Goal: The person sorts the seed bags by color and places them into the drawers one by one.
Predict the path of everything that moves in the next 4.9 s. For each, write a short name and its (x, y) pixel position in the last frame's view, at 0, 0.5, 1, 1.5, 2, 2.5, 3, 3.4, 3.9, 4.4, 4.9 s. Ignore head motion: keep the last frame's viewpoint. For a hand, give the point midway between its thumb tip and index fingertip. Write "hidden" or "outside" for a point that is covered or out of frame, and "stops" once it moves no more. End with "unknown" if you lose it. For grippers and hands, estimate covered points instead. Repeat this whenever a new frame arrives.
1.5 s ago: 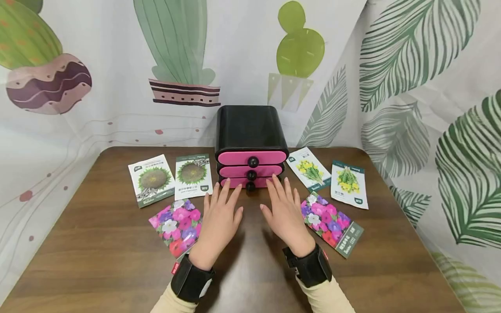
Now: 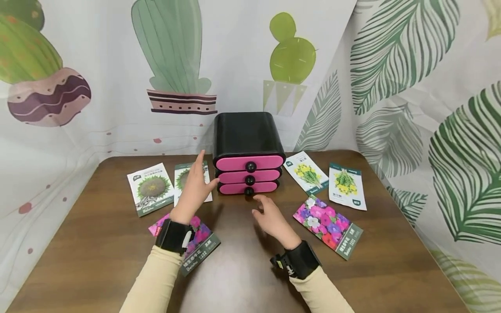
pink drawer with black knob: (248, 188) (248, 188) (249, 186) (249, 186) (248, 191) (249, 196) (252, 204) (251, 206) (250, 210) (251, 224) (245, 226)
left hand: (208, 164) (220, 158) stops
right hand: (249, 203) (252, 190) (248, 188) (245, 188) (244, 193) (247, 201) (249, 209) (249, 211) (248, 216) (250, 227) (257, 228)

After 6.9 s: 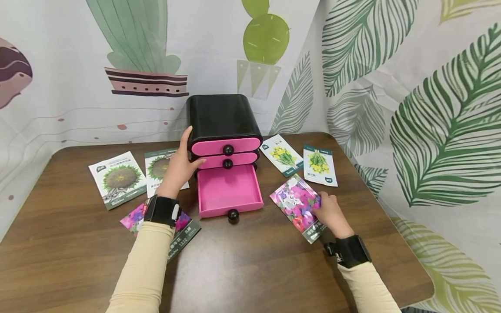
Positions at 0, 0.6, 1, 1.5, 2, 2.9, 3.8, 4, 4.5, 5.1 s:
pink and purple petunia seed packet: (300, 207) (290, 200) (258, 204) (246, 201) (234, 206) (234, 187) stops
left hand: (195, 144) (195, 143) (192, 145) (198, 176) (218, 217) (212, 185) (216, 193) (215, 195) (219, 185) (196, 142)
right hand: (312, 202) (300, 202) (270, 206) (255, 205) (242, 209) (246, 184) (237, 189) (239, 193) (235, 192) (242, 210)

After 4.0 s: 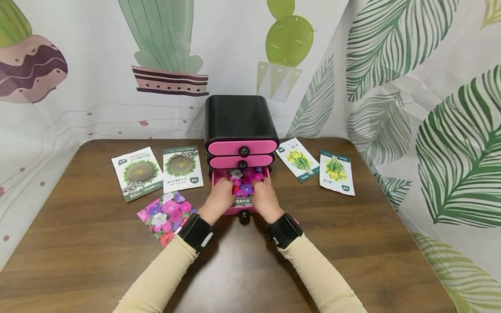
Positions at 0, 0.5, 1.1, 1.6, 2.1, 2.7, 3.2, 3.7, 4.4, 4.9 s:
pink and purple petunia seed packet: (168, 217) (168, 217) (168, 217) (168, 217) (168, 217) (174, 230) (176, 230) (177, 230) (188, 237) (206, 231)
left hand: (229, 195) (233, 186) (213, 142) stops
right hand: (252, 194) (249, 194) (255, 212) (236, 227) (207, 227) (184, 220) (180, 222) (188, 226) (205, 232) (220, 228)

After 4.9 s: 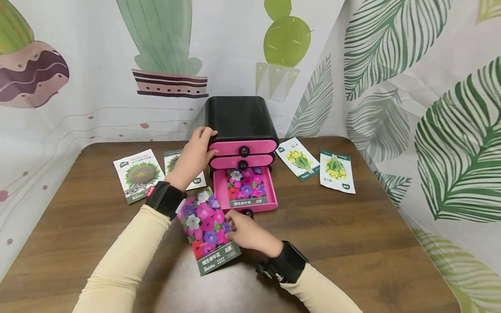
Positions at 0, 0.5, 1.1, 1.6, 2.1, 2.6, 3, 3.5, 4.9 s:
pink and purple petunia seed packet: (207, 230) (231, 218) (249, 202) (257, 196) (252, 199) (248, 194) (246, 189) (243, 186) (242, 180)
left hand: (214, 142) (214, 142) (211, 142) (217, 178) (233, 197) (229, 194) (227, 189) (228, 186) (215, 140)
right hand: (221, 228) (246, 218) (263, 209) (268, 206) (264, 204) (260, 200) (257, 194) (252, 190) (247, 221)

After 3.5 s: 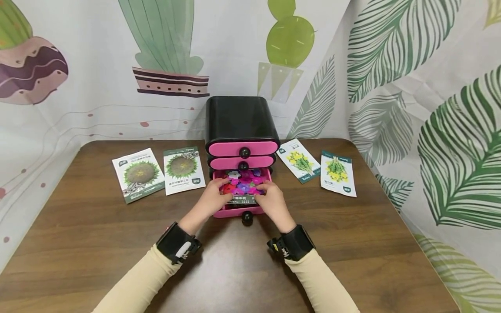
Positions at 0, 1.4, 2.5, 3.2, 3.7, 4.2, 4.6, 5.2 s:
pink drawer with black knob: (243, 210) (243, 210) (242, 199) stops
left hand: (227, 187) (216, 141) stops
right hand: (252, 192) (247, 223) (239, 204) (240, 201) (239, 201) (239, 199) (236, 199) (239, 203)

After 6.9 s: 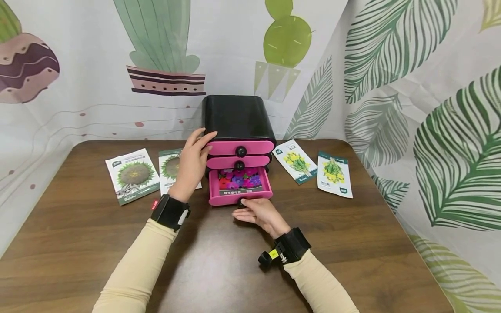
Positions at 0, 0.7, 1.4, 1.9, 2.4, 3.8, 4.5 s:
pink drawer with black knob: (240, 197) (237, 182) (237, 176) (233, 175) (233, 175) hidden hidden
pink drawer with black knob: (239, 162) (239, 162) (239, 162) (239, 162) (238, 163) (240, 182) (240, 192)
right hand: (236, 203) (232, 187) (231, 179) (235, 175) (237, 165) (239, 191) (241, 207)

